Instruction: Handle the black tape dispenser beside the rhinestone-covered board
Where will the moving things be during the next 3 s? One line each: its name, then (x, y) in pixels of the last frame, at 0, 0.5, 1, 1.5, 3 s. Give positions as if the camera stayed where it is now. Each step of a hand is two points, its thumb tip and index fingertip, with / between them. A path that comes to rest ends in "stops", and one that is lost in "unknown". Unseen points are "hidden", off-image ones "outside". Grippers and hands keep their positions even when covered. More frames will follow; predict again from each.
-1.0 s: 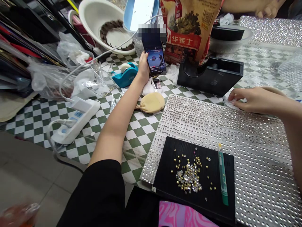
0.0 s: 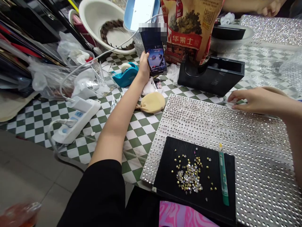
left hand: (148, 52)/(147, 42) (149, 52)/(150, 48) (148, 53)/(150, 51) stops

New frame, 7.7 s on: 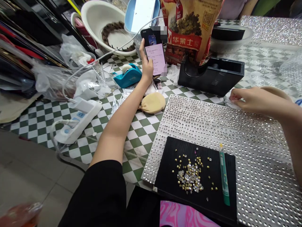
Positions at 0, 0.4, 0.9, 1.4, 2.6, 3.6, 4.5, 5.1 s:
left hand: (157, 53)/(141, 36) (158, 53)/(143, 38) (158, 54)/(146, 38) (150, 57)/(148, 52) (149, 56)/(150, 55) (149, 56)/(149, 57) (156, 51)/(153, 52) (156, 63)/(152, 56)
right hand: (232, 102)/(236, 104) (231, 102)/(237, 103) (232, 102)/(236, 104) (233, 102)/(234, 104) (231, 102)/(229, 105) (234, 101)/(229, 102) (235, 101)/(224, 103) (235, 101)/(225, 104)

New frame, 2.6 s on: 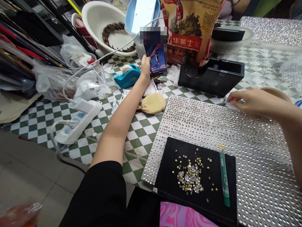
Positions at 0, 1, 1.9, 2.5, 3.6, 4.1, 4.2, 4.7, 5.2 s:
left hand: (149, 57)/(150, 56) (149, 57)/(149, 57) (157, 52)/(153, 53) (156, 63)/(152, 57) (144, 52)/(151, 52) (145, 52)/(150, 54) (144, 54)/(150, 54) (145, 53)/(150, 54) (145, 52)/(150, 53)
right hand: (231, 103)/(229, 105) (234, 102)/(230, 103) (235, 102)/(224, 104) (235, 101)/(225, 104) (234, 102)/(224, 104) (231, 101)/(224, 103) stops

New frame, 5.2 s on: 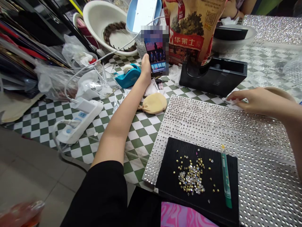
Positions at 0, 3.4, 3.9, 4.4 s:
right hand: (235, 103)/(227, 102) (243, 104)/(234, 108) (245, 106)/(239, 108) (244, 105)/(239, 108)

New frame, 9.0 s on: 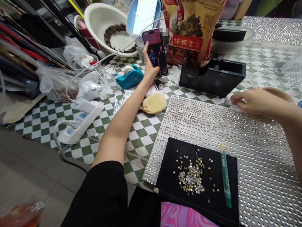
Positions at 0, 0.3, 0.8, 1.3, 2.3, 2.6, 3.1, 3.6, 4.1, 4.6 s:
left hand: (161, 66)/(149, 37) (162, 65)/(149, 40) (158, 69)/(149, 42) (156, 65)/(150, 44) stops

